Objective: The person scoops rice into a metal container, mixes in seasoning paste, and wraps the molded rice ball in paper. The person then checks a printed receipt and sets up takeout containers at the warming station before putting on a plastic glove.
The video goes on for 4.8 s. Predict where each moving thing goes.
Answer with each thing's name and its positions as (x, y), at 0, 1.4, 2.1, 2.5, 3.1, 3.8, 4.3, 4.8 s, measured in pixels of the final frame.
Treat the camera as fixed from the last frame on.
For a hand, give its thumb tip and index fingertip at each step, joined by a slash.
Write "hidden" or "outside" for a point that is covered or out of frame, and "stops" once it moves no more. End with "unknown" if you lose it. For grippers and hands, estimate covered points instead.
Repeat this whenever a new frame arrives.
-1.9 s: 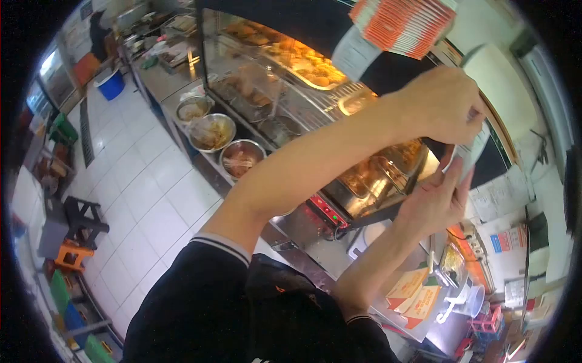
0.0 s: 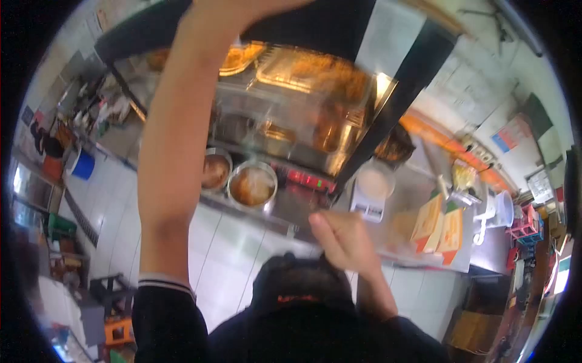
clear plastic glove: hidden hidden hidden hidden hidden hidden (305, 255) (328, 211)
left hand: outside (302, 261)/(301, 258) (290, 246)/(288, 244) (306, 240)/(304, 238) (285, 221)/(283, 219) (303, 232)/(300, 229) (294, 262)/(291, 233) (312, 225)/(311, 229)
right hand: (311, 220)/(323, 234) (310, 276)/(306, 271) (299, 260)/(297, 249) (286, 254)/(280, 241) (321, 277)/(309, 270) (312, 250)/(310, 244) (326, 255)/(328, 254) (317, 228)/(319, 221)

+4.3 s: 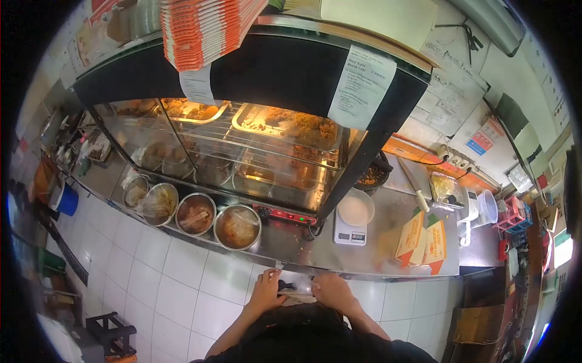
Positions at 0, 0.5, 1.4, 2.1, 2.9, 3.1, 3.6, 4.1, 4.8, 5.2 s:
clear plastic glove: (296, 289) (314, 251) (289, 274) (304, 269) (314, 235) (304, 243) (296, 247) (300, 250) (307, 233) (310, 236)
left hand: (287, 296)/(281, 270) (301, 265)/(300, 268) (280, 263)/(276, 274) (298, 260)/(297, 254) (312, 255)/(301, 236) (301, 250)/(303, 244) (280, 238)/(287, 235) (308, 258)/(312, 250) (311, 264)/(310, 259) (317, 262)/(313, 252)
right hand: (316, 287)/(317, 286) (306, 267)/(307, 260) (291, 283)/(300, 264) (319, 270)/(320, 264) (319, 249)/(328, 240) (309, 259)/(318, 241) (310, 237)/(306, 233) (323, 241)/(302, 235) (297, 249)/(295, 228) (315, 233)/(306, 219)

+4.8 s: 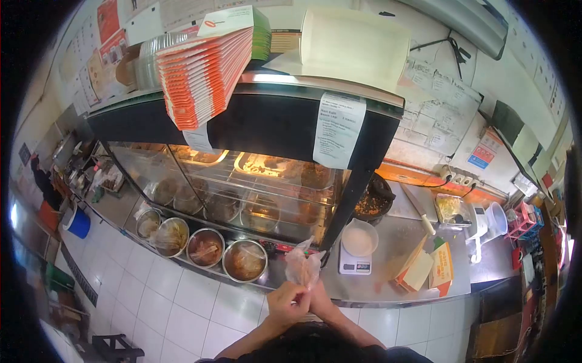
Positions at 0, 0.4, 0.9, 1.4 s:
clear plastic glove: (303, 266) (305, 269) (340, 270) (382, 265)
left hand: (306, 294)/(305, 290) (313, 292)/(309, 283) (335, 306)/(335, 303) (374, 300)/(376, 297)
right hand: (295, 281)/(293, 261) (309, 266)/(301, 254) (326, 281)/(334, 259) (401, 253)/(373, 242)

